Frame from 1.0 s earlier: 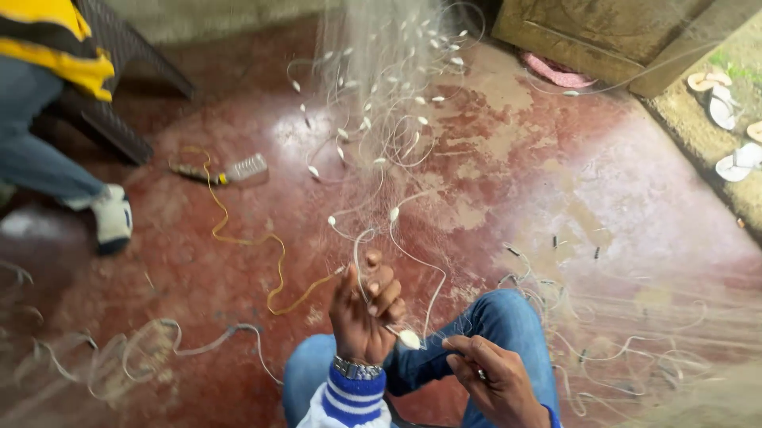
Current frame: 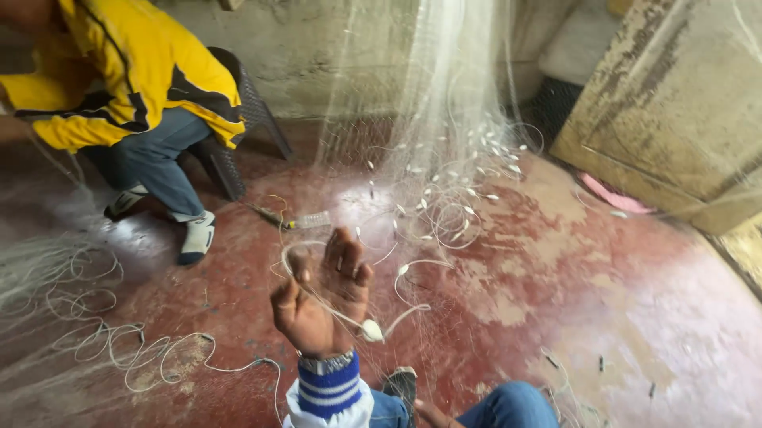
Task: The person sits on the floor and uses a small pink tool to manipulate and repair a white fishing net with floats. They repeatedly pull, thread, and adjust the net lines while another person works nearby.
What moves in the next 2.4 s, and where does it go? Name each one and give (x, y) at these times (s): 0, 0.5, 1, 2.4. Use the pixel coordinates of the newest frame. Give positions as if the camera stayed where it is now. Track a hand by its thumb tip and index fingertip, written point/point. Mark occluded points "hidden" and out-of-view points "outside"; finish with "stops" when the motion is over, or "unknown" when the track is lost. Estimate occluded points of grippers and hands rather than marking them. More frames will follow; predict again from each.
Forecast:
white fishing net with floats: (423, 196) (349, 194) (375, 199) (369, 205)
left hand: (296, 281)/(308, 285) (305, 257)/(299, 268) (354, 257)/(343, 265) (333, 289)/(319, 283)

